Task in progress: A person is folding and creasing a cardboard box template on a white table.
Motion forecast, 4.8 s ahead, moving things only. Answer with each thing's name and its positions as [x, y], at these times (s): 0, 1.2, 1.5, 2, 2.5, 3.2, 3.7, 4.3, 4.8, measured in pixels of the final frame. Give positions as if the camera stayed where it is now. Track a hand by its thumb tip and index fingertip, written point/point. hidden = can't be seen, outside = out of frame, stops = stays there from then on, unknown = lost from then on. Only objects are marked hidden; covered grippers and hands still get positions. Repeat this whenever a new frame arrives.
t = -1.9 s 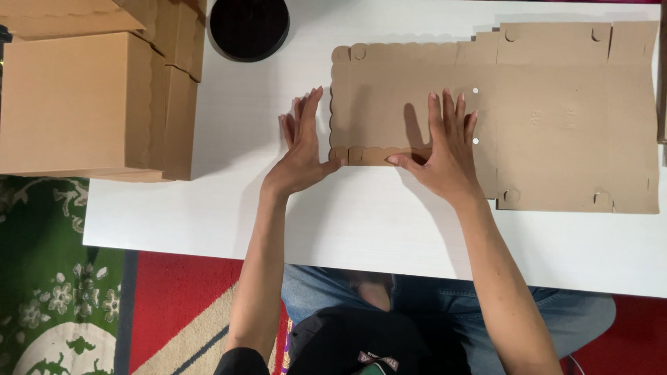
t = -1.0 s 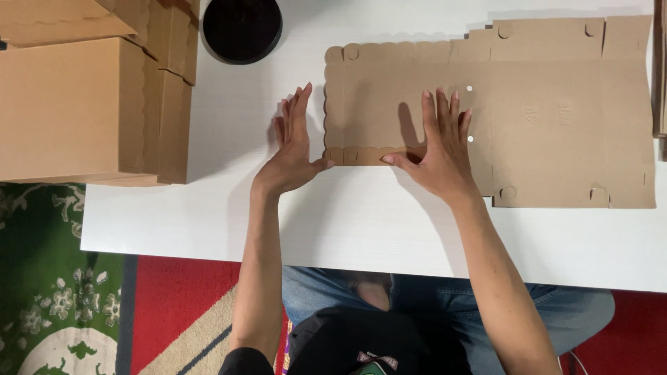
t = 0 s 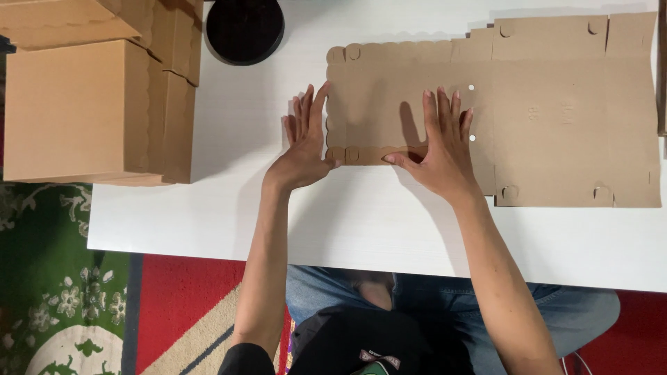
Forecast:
left hand: [332, 165]/[323, 85] [367, 159]/[357, 80] [370, 163]/[359, 76] [347, 159]/[324, 79] [351, 160]/[322, 79] [347, 158]/[325, 80] stops
right hand: [383, 158]/[425, 90] [385, 158]/[426, 89] [385, 157]/[427, 89] [384, 158]/[423, 89] [373, 161]/[402, 89] [417, 160]/[465, 84] [407, 161]/[457, 86] [348, 159]/[373, 82] [389, 165]/[434, 88]

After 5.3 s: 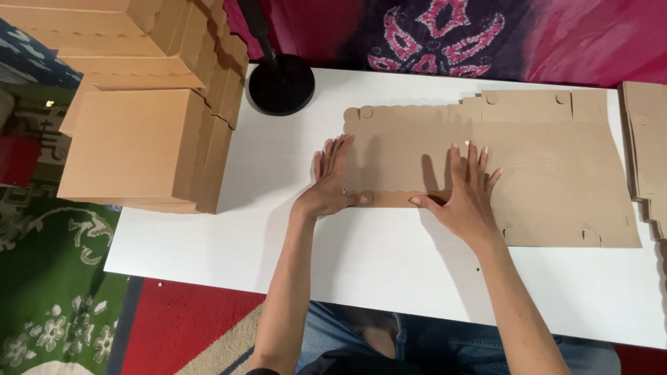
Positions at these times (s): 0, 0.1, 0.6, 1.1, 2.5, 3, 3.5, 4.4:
right hand: [410, 198]/[454, 144] [407, 197]/[450, 143] [385, 202]/[423, 141] [376, 202]/[411, 142] [422, 200]/[470, 143] [390, 203]/[428, 142] [409, 200]/[453, 141] [392, 200]/[433, 139]

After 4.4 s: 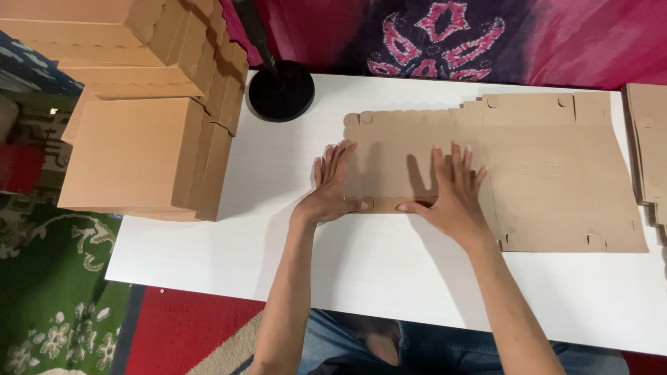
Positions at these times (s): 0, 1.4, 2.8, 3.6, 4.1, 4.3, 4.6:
left hand: [363, 207]/[354, 142] [362, 211]/[354, 146] [360, 210]/[354, 148] [361, 209]/[352, 146] [359, 208]/[351, 146] [358, 207]/[351, 146] [359, 206]/[369, 145]
right hand: [395, 206]/[435, 145] [422, 206]/[474, 151] [407, 209]/[453, 153] [399, 214]/[440, 147] [385, 207]/[422, 144] [428, 206]/[479, 148] [409, 210]/[451, 151]

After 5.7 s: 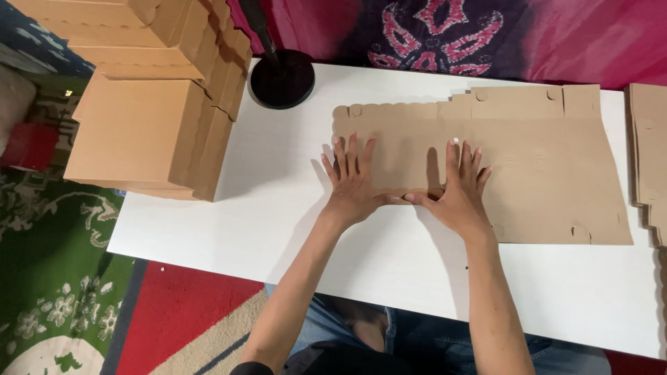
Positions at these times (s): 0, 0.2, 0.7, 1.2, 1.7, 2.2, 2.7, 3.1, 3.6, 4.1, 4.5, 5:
left hand: [398, 197]/[373, 138] [387, 200]/[362, 144] [395, 198]/[384, 142] [409, 196]/[391, 134] [374, 199]/[359, 139] [381, 197]/[363, 140] [399, 195]/[385, 135] [395, 197]/[374, 135] [366, 200]/[341, 137] [336, 198]/[309, 139] [338, 198]/[312, 134] [340, 198]/[317, 131]

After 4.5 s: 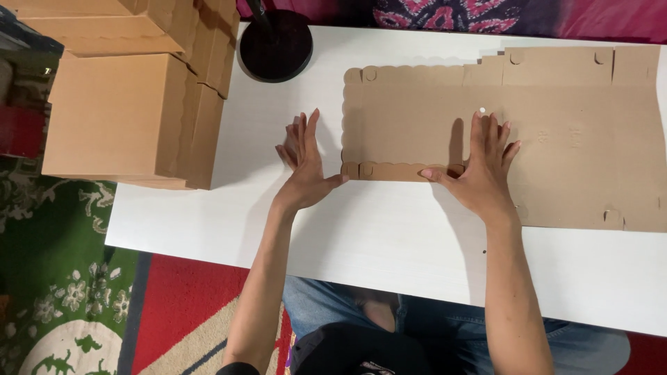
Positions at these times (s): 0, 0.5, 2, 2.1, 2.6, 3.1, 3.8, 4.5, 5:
left hand: [344, 179]/[313, 110] [347, 179]/[318, 106] [345, 177]/[327, 99] [341, 178]/[328, 101] [346, 180]/[329, 104] [353, 174]/[323, 99] [373, 172]/[327, 107] [384, 172]/[330, 107] [382, 173]/[329, 105]

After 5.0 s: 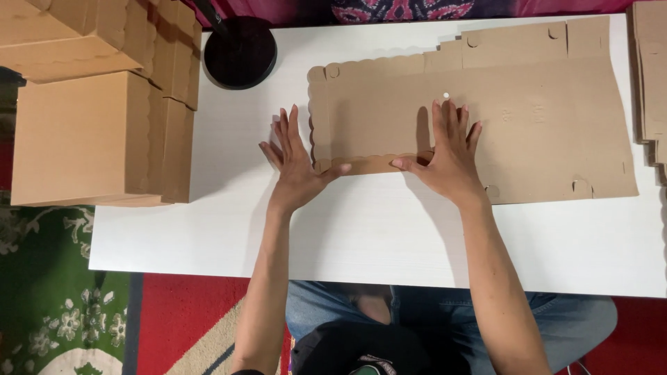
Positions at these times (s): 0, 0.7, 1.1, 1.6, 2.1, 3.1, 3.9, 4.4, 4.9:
left hand: [354, 169]/[293, 106] [373, 164]/[378, 134] [438, 196]/[437, 154] [437, 183]/[436, 157] [393, 165]/[394, 119] [372, 168]/[361, 124] [372, 170]/[361, 127] stops
right hand: [389, 161]/[435, 102] [442, 147]/[470, 97] [467, 151]/[475, 101] [467, 145]/[470, 105] [410, 167]/[438, 111] [378, 166]/[411, 99] [381, 173]/[422, 99] [373, 172]/[408, 100] [398, 168]/[446, 99]

